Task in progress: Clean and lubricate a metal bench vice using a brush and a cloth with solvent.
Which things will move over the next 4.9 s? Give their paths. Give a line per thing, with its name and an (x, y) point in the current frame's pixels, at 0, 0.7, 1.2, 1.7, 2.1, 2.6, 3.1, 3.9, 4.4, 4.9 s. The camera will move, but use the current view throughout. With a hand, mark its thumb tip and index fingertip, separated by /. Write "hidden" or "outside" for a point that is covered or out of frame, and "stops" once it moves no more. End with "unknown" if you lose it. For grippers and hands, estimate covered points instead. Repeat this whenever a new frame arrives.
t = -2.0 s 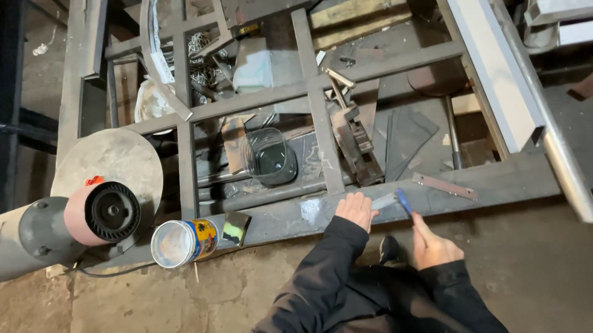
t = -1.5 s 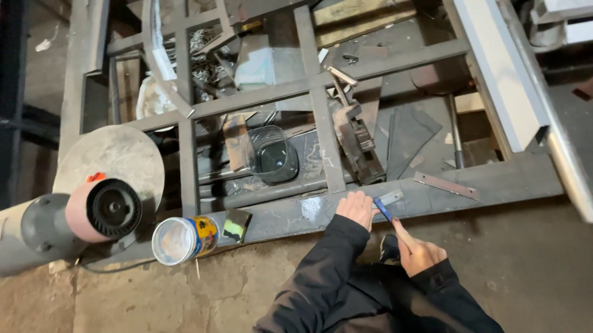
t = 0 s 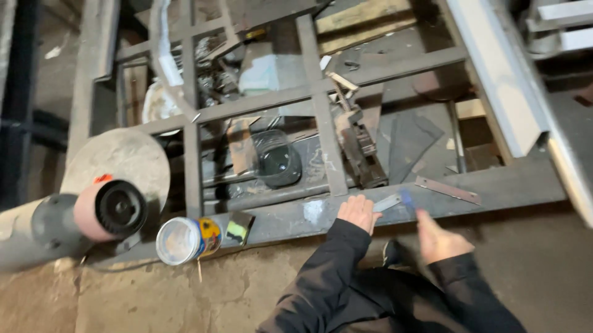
blue-handled wire brush: (410, 204) (415, 212) (376, 216) (386, 219) (439, 195) (454, 195) (509, 188) (507, 183) (519, 170) (507, 173)
left hand: (379, 213)/(369, 209) (353, 282)/(349, 251) (345, 269)/(350, 261) (359, 275)/(367, 252) (341, 290)/(343, 317) (341, 268)/(330, 302) (389, 264)/(345, 216) (419, 259)/(391, 213) (408, 264)/(385, 239) (346, 272)/(332, 253)
right hand: (424, 230)/(423, 211) (429, 230)/(429, 215) (388, 255)/(367, 232) (383, 251)/(367, 257) (446, 211)/(427, 224) (465, 211)/(445, 224) (519, 204)/(495, 211) (526, 201)/(530, 191) (525, 184)/(532, 168) (385, 131)/(394, 104)

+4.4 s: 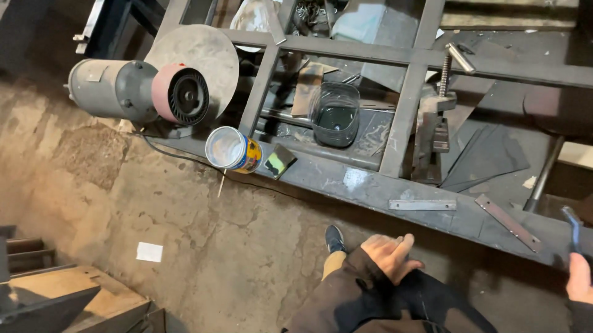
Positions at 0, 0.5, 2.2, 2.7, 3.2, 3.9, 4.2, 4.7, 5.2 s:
metal bench vice: (432, 136) (432, 136) hidden (383, 88) (395, 105) stops
left hand: (421, 264)/(410, 234) (357, 245)/(352, 223) (332, 233)/(325, 211) (306, 241)/(296, 227) (309, 231)/(308, 218) (330, 213)/(326, 217) (354, 218)/(352, 217) (403, 207)/(404, 187) (415, 212)/(406, 201)
right hand: (574, 252)/(592, 241) (460, 135)/(486, 111) unknown

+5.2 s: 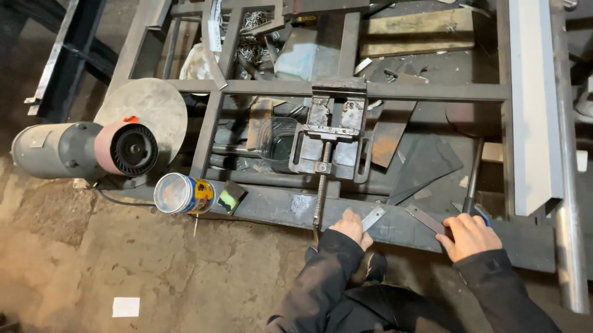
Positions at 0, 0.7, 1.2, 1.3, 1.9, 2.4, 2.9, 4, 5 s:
grey metal jaw plate: (371, 219) (369, 229) (339, 218) (338, 216) (351, 191) (405, 142) (390, 142) (423, 163) (355, 150)
metal bench vice: (332, 135) (332, 135) (332, 135) (332, 135) (332, 135) (336, 149) (336, 146) (340, 197) (314, 212)
left hand: (363, 235)/(354, 225) (364, 229)/(367, 234) (336, 224)/(342, 224) (336, 224)/(342, 223) (332, 207)/(330, 201) (321, 231)/(314, 233) (320, 227)/(315, 234) (311, 295)/(303, 295) (243, 256)/(233, 256)
right hand: (442, 236)/(451, 223) (376, 249)/(378, 231) (336, 248)/(347, 229) (333, 246)/(344, 232) (358, 214)/(350, 213) (404, 157)/(396, 154) (388, 155)/(380, 150) (411, 184)/(403, 175) (359, 173)/(346, 159)

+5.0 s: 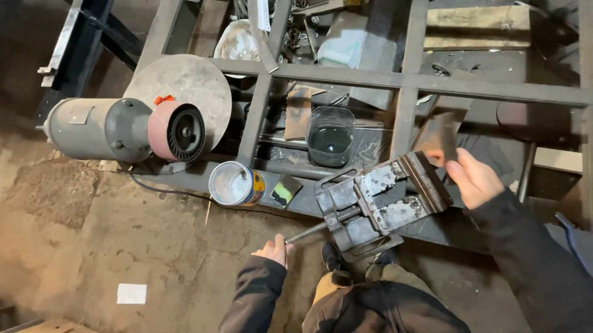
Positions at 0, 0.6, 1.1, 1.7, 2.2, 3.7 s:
grey metal jaw plate: (448, 143) (445, 150) (491, 161) (496, 172) (560, 216) (507, 220)
metal bench vice: (372, 205) (381, 204) (398, 197) (405, 200) (414, 195) (414, 195)
left hand: (290, 247)/(278, 246) (282, 221)/(290, 233) (303, 184)/(299, 188) (309, 174)/(303, 174) (292, 197)/(292, 180) (404, 289)/(395, 272)
right hand: (453, 168)/(435, 153) (461, 163)/(449, 159) (508, 178)/(498, 181) (517, 191)/(500, 187) (576, 240)/(558, 238) (525, 246)/(525, 228)

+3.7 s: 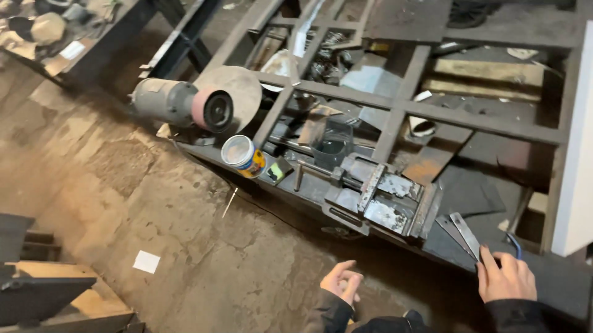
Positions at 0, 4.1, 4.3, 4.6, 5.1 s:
right hand: (483, 266)/(483, 246) outside outside outside outside

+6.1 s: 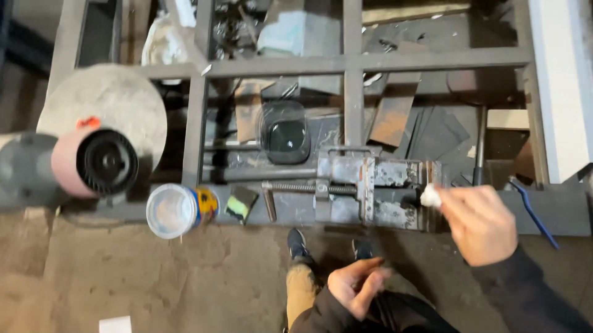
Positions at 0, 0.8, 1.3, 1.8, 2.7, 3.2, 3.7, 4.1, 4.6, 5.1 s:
metal bench vice: (372, 191) (372, 191) (372, 191) (372, 191) (376, 188) (374, 190) (376, 205) stops
small crumpled white cloth: (431, 196) (383, 157) (385, 157) (420, 201) (407, 209) (406, 224) (409, 230) (446, 254) (450, 245) (463, 229)
left hand: (376, 280)/(380, 263) (340, 263)/(345, 256) (339, 264)/(345, 257) (296, 202)/(288, 179) (273, 180)/(268, 176) (271, 149)/(270, 145) (252, 186)/(249, 183) (251, 194)/(246, 191) (249, 214)/(243, 213) (245, 247)/(240, 249)
right hand: (444, 202)/(437, 186) (386, 167)/(383, 157) (391, 165)/(390, 159) (433, 210)/(424, 195) (416, 211)/(410, 205) (420, 232)/(410, 220) (422, 236)/(417, 227) (445, 267)/(449, 256) (455, 260)/(457, 242) (471, 239)/(465, 219)

